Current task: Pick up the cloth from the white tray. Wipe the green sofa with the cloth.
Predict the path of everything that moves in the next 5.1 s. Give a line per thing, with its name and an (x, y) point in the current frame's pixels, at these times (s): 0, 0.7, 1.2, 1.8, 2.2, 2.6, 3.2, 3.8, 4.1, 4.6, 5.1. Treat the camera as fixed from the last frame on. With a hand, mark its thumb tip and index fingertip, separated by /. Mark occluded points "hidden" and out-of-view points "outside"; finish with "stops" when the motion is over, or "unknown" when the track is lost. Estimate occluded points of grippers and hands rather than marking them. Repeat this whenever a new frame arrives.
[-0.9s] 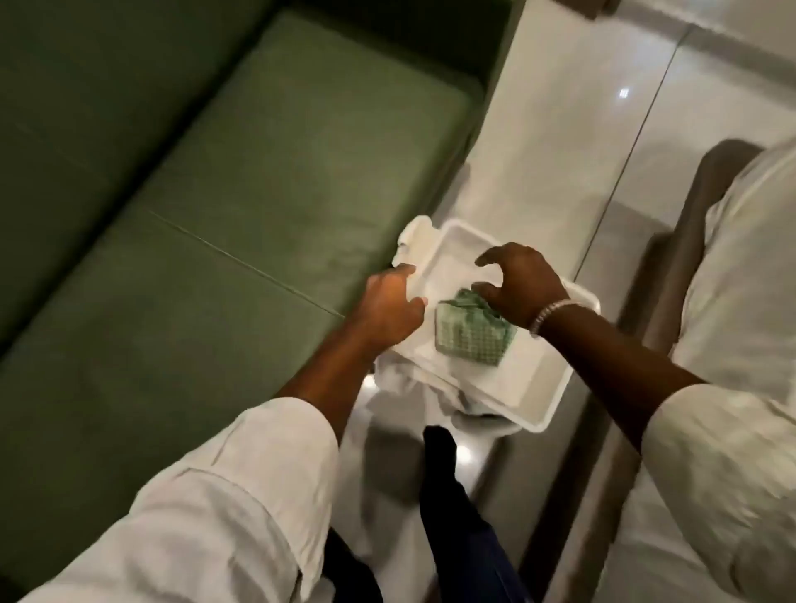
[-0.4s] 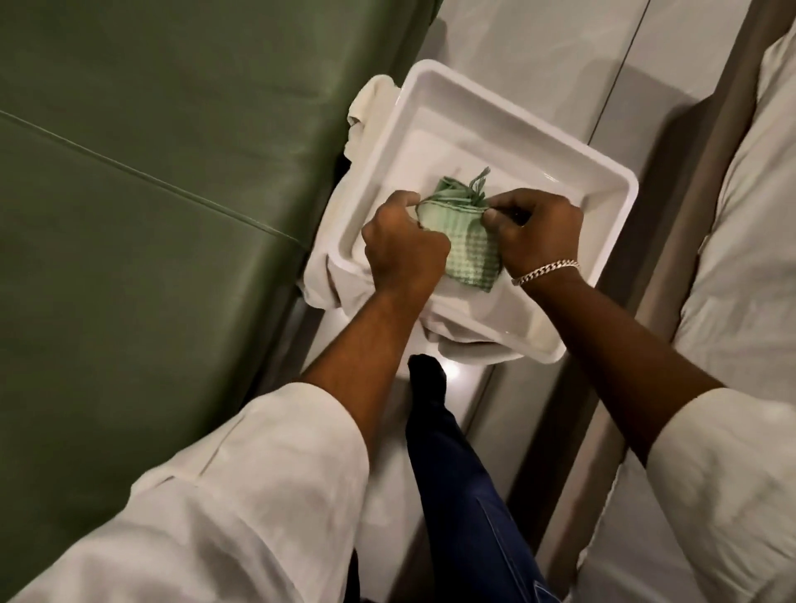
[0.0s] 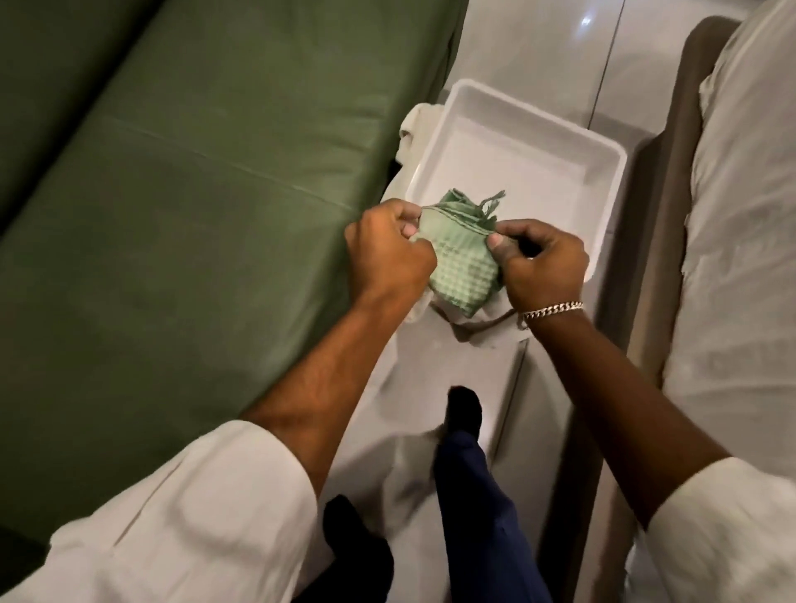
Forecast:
green checkered cloth: (460, 254) (313, 429) (309, 424) (298, 458) (292, 478) (304, 461) (332, 389) (341, 357) (347, 348) (352, 331) (332, 375)
left hand: (416, 243)/(425, 216) (312, 415)/(324, 392) (288, 450)/(298, 403) (292, 441)/(301, 397) (292, 438)/(302, 396) (295, 433)/(304, 391) (310, 401)/(325, 363) (323, 377)/(333, 340) (329, 371)/(335, 335) (328, 369)/(323, 339) (331, 362)/(324, 342)
right hand: (494, 237)/(493, 224) (321, 442)/(324, 433) (295, 421)/(310, 405) (275, 464)/(296, 434) (269, 488)/(289, 458) (282, 465)/(295, 436) (314, 387)/(323, 364) (332, 356)/(337, 334) (325, 346)/(337, 324) (332, 329)/(343, 307) (328, 369)/(332, 354)

